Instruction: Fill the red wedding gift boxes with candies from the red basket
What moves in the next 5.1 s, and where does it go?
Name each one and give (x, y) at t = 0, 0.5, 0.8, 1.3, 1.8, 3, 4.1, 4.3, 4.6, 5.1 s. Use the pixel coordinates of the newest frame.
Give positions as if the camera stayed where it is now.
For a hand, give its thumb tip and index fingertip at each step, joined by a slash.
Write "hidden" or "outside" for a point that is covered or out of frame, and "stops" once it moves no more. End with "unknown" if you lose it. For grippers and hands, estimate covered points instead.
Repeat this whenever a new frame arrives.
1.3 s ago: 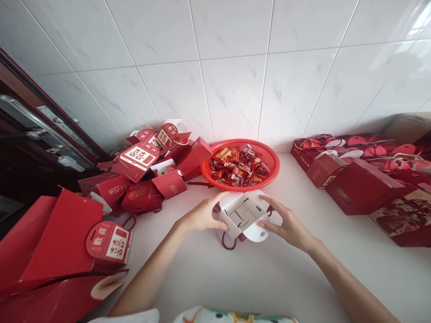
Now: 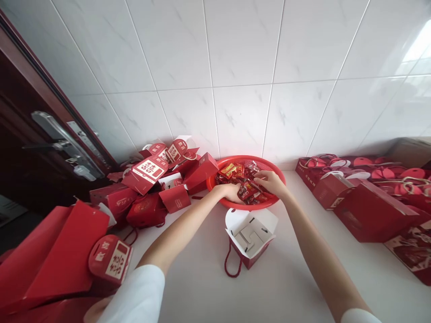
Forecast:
red wrapped candy packet: (246, 192) (248, 193) (249, 191) (251, 181) (248, 174) (244, 184) (242, 186) (244, 187) (247, 183) (248, 190)
left hand: (243, 208)/(243, 191) (244, 209)/(251, 195) (245, 209)/(253, 195) (244, 188)/(248, 179) (246, 180)/(248, 170) (248, 173)/(249, 165) (231, 190)/(231, 189) (235, 187)/(234, 187) (238, 174)/(236, 175) (234, 178)/(233, 174)
right hand: (254, 179)/(253, 179) (252, 195)/(247, 183) (252, 199)/(246, 188) (258, 182)/(256, 178) (255, 174)/(253, 177) (246, 179)/(249, 179) (255, 176)/(256, 172) (256, 176)/(258, 172) stops

